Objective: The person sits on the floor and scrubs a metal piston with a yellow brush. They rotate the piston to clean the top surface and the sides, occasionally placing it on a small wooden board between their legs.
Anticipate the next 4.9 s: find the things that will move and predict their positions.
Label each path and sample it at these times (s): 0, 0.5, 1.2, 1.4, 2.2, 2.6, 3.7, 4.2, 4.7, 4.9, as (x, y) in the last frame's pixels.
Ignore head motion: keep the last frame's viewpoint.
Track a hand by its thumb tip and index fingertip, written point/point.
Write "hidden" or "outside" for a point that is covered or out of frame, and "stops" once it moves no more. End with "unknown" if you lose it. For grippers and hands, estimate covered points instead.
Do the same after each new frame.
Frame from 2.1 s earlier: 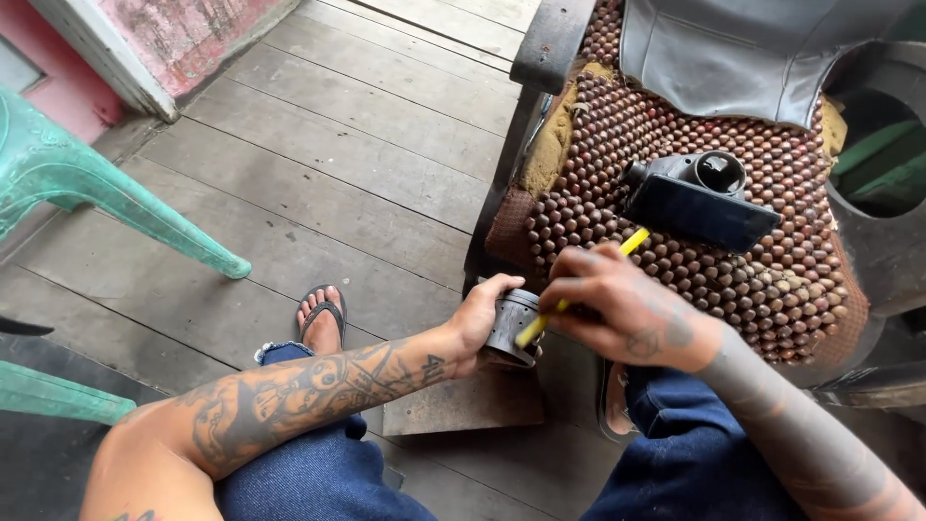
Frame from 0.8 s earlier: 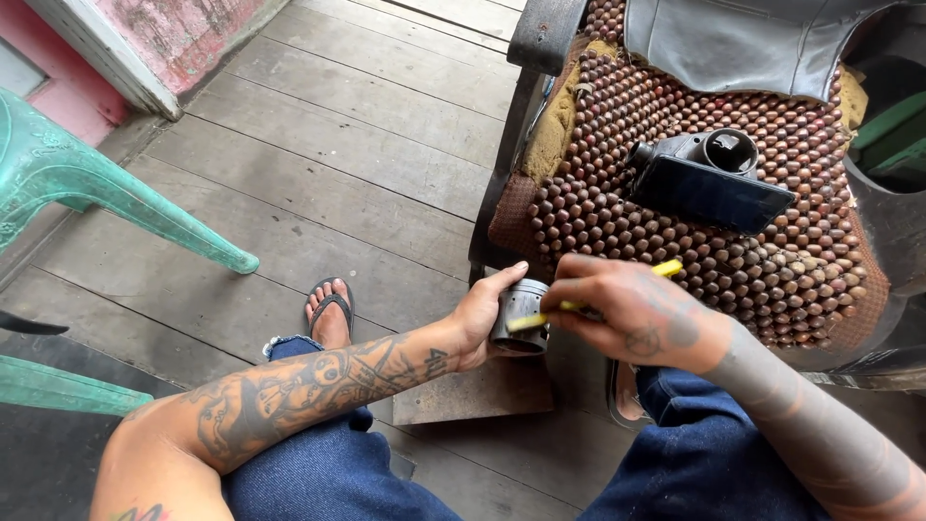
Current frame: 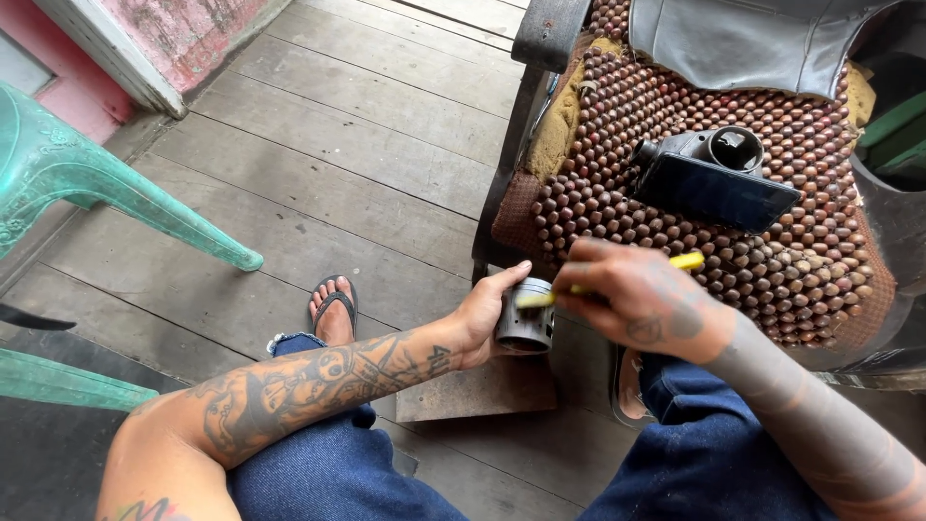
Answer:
metal piston: (525, 316) (526, 319) (522, 318) (522, 317) (522, 320) (513, 312) (504, 306) (503, 306) (506, 307) (511, 309)
yellow brush: (605, 282) (606, 287) (589, 294) (591, 272) (589, 270) (575, 288) (582, 280) (577, 289) (584, 303) (594, 282)
left hand: (524, 263)/(536, 290) (524, 270)/(533, 298) (533, 266)/(538, 296) (532, 264)/(537, 294) (525, 267)/(532, 297) (515, 256)/(524, 289) (503, 244)/(525, 277) (504, 244)/(527, 279) (512, 250)/(524, 281) (519, 245)/(527, 281)
right hand: (567, 305)/(567, 304) (569, 313)/(564, 311) (555, 322)/(557, 319) (562, 300)/(557, 301) (558, 300)/(553, 298) (546, 320)/(536, 315) (555, 306)/(550, 306) (545, 314)/(538, 315) (553, 328)/(545, 329) (562, 306)/(556, 301)

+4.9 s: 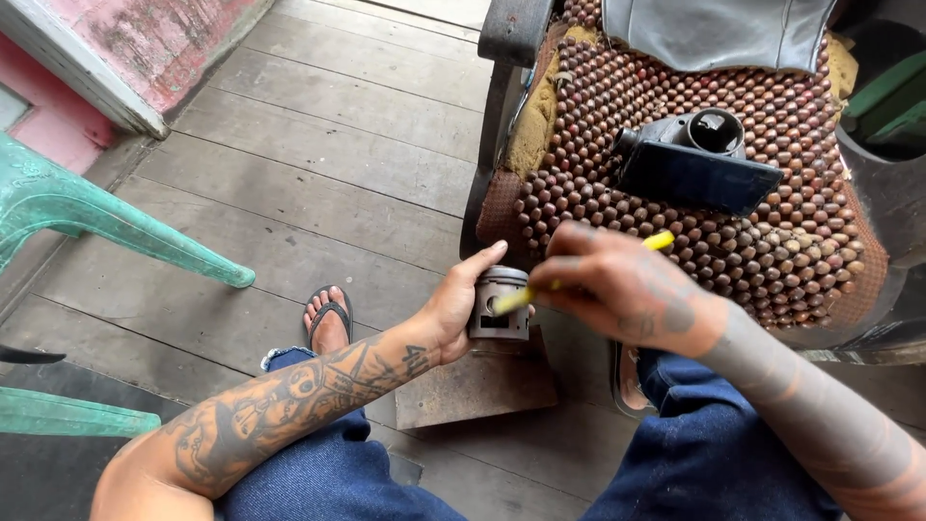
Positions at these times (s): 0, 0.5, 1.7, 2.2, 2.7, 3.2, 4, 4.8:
metal piston: (501, 304) (501, 298) (497, 297) (483, 297) (478, 298) (475, 297) (481, 321) (488, 332)
yellow brush: (579, 274) (571, 280) (579, 267) (578, 260) (571, 268) (567, 275) (559, 279) (571, 275)
left hand: (504, 239)/(516, 275) (496, 239)/(505, 264) (489, 245)/(518, 257) (465, 231)/(503, 266) (461, 235)/(498, 271) (456, 230)/(511, 263) (443, 255)/(502, 264) (454, 262)/(509, 271)
right hand: (547, 299)/(541, 295) (534, 308)/(535, 300) (547, 286)/(548, 281) (539, 284)/(548, 274) (540, 284)/(543, 282) (532, 292)/(539, 292) (542, 289)/(545, 294) (530, 289)/(527, 289)

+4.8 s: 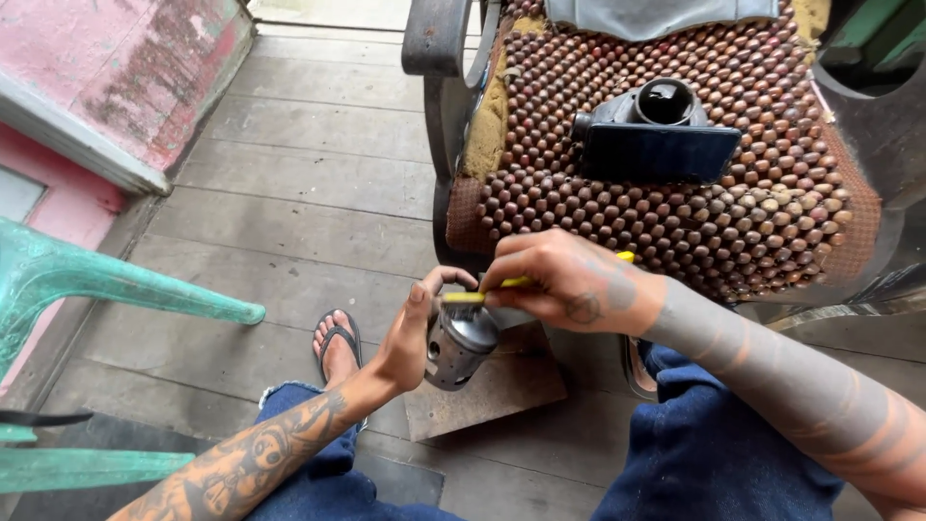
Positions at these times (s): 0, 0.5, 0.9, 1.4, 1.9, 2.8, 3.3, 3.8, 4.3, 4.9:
metal piston: (460, 346) (442, 335) (427, 334) (417, 338) (385, 365) (451, 378) (449, 371) (473, 380) (485, 383) (492, 377)
yellow brush: (530, 281) (535, 283) (534, 291) (534, 284) (576, 270) (579, 409) (564, 439) (538, 414) (514, 385) (512, 383)
left hand: (413, 283)/(479, 282) (366, 285)/(437, 265) (358, 289)/(413, 263) (357, 289)/(399, 265) (355, 344)/(378, 305) (476, 389)/(447, 358) (474, 388)/(432, 345) (496, 403)/(459, 365) (491, 394)/(483, 372) (501, 390)/(486, 369)
right hand: (490, 300)/(488, 301) (510, 306)/(502, 301) (509, 315)/(504, 311) (508, 302)/(509, 297) (564, 287)/(560, 274) (579, 421)/(571, 401) (561, 423)/(545, 410) (542, 427)/(537, 402) (523, 402)/(511, 377) (522, 408)/(509, 381)

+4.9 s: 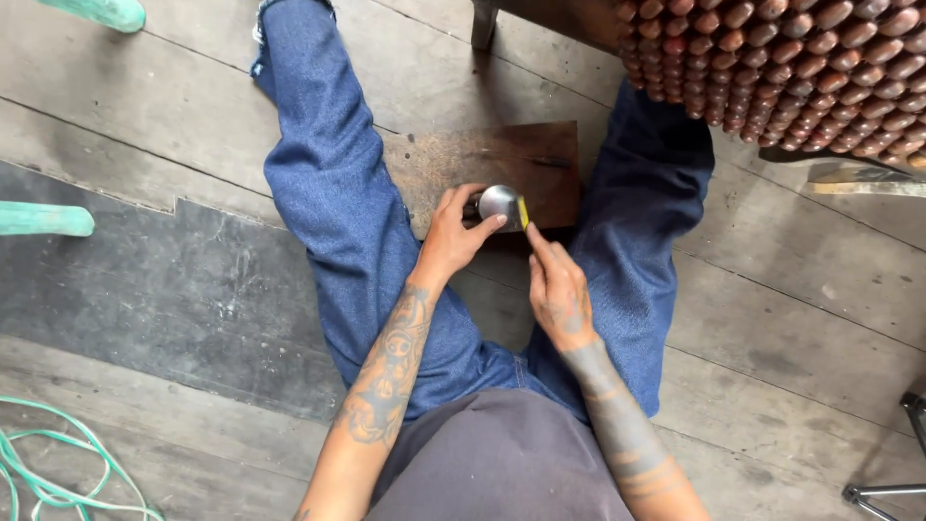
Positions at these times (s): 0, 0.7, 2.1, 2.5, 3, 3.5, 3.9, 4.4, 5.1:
metal piston: (498, 207) (496, 216) (520, 217) (518, 217) (510, 201) (503, 207) (501, 206) (512, 215) (518, 221)
yellow brush: (528, 227) (561, 233) (546, 217) (547, 219) (529, 229) (530, 221) (526, 228) (539, 217) (547, 225)
small wooden board: (480, 178) (472, 190) (499, 191) stops
left hand: (505, 223)/(487, 189) (415, 160)/(375, 153) (523, 246)/(519, 190) (519, 247)/(516, 192) (515, 231)/(505, 178) (511, 232)/(496, 188) (506, 227)/(493, 184) (519, 243)/(503, 190) (529, 251)/(517, 199)
right hand: (535, 260)/(526, 225) (560, 257)/(559, 221) (552, 250)/(546, 214) (551, 252)/(547, 217) (534, 262)/(526, 228) (538, 252)/(533, 221) (535, 266)/(530, 233) (546, 250)/(540, 214) (552, 260)/(546, 225)

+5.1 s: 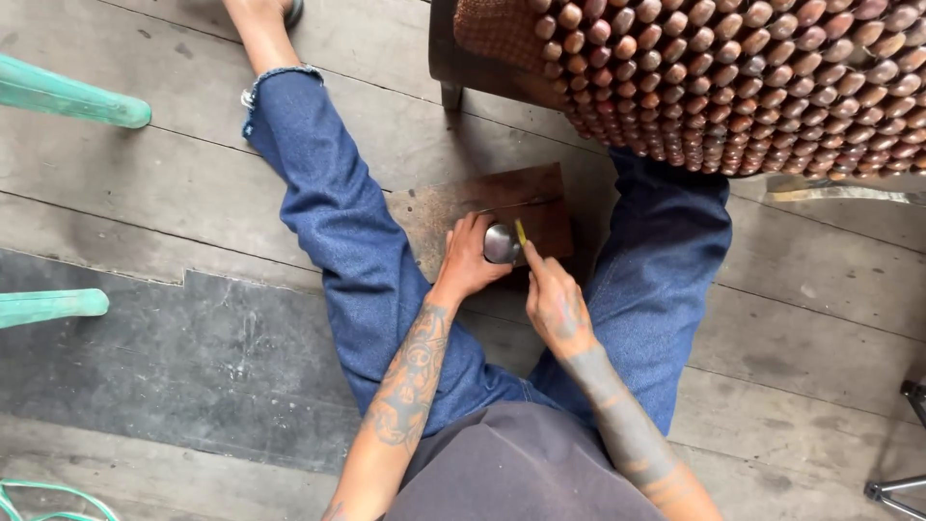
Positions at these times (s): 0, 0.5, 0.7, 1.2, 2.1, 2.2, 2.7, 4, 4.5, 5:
metal piston: (499, 243) (498, 243) (498, 243) (499, 244) (496, 232) (498, 236) (495, 230) stops
left hand: (514, 270)/(496, 222) (512, 269)/(495, 222) (510, 269)/(494, 222) (511, 272)/(496, 223) (499, 261)/(491, 212) (506, 259)/(490, 214) (505, 256)/(484, 210) (510, 247)/(475, 213) (510, 245)/(473, 213) (510, 251)/(487, 209)
right hand: (534, 275)/(524, 243) (535, 276)/(524, 243) (540, 282)/(527, 251) (532, 274)/(521, 243) (534, 286)/(522, 254) (534, 275)/(524, 244) (525, 292)/(515, 261) (537, 267)/(527, 234) stops

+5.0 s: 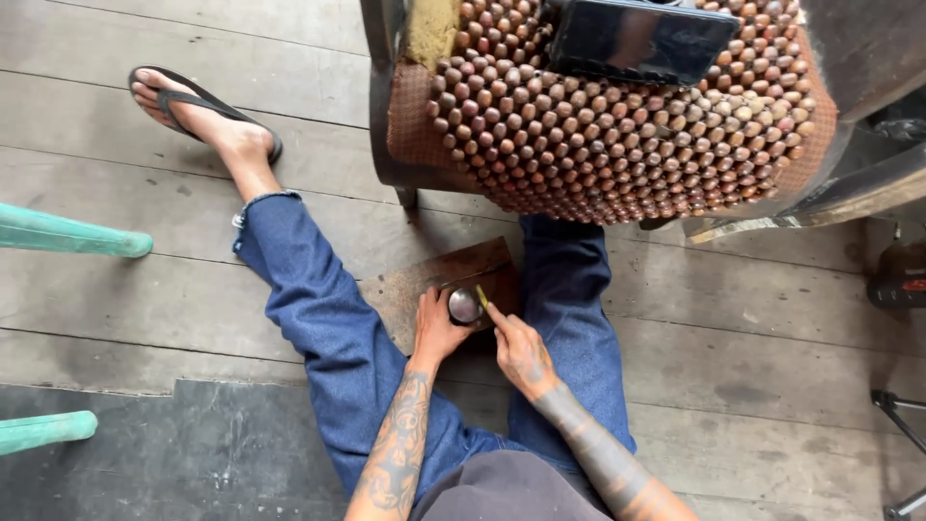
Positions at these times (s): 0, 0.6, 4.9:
yellow brush: (486, 305) (508, 291) (501, 290)
right hand: (499, 331)/(486, 304) (512, 308)/(512, 281) (489, 305)/(487, 299)

